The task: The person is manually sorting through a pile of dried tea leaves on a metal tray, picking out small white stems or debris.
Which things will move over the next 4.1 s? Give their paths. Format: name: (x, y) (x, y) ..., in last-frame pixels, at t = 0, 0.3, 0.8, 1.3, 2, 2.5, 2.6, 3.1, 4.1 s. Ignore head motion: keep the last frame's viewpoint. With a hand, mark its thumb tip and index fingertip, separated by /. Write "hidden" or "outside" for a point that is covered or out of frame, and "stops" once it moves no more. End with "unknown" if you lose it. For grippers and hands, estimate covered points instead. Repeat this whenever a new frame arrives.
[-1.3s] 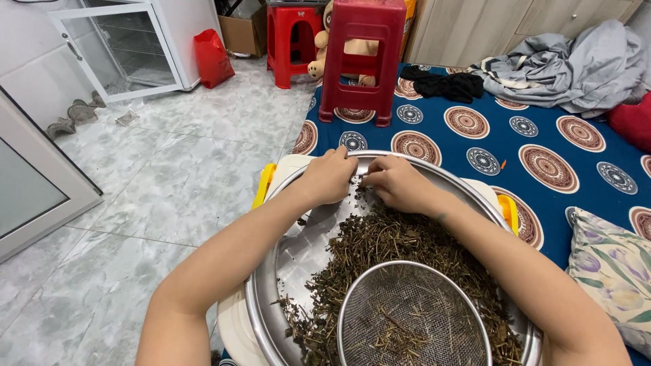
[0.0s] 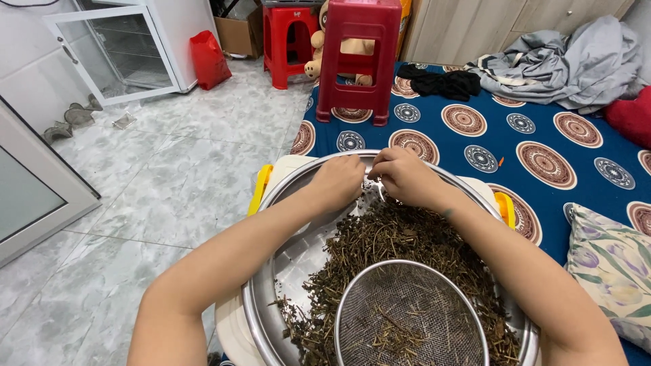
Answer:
small pinch of tea leaf debris: (366, 177) (356, 159) (355, 165) hidden hidden hidden hidden hidden hidden
left hand: (356, 180)/(356, 175) (356, 168)/(360, 163) (353, 159)/(357, 157) (347, 151)/(353, 156) (348, 173)/(349, 177) (348, 182)/(348, 185) (348, 182)/(349, 184) (342, 152)/(335, 155) (343, 184)/(343, 186)
right hand: (384, 176)/(375, 180) (383, 179)/(375, 182) (375, 183)/(362, 178) (371, 187)/(348, 181) (375, 186)/(358, 182) (379, 180)/(361, 175) (379, 180)/(363, 175) (377, 185)/(352, 180) (377, 178)/(363, 178)

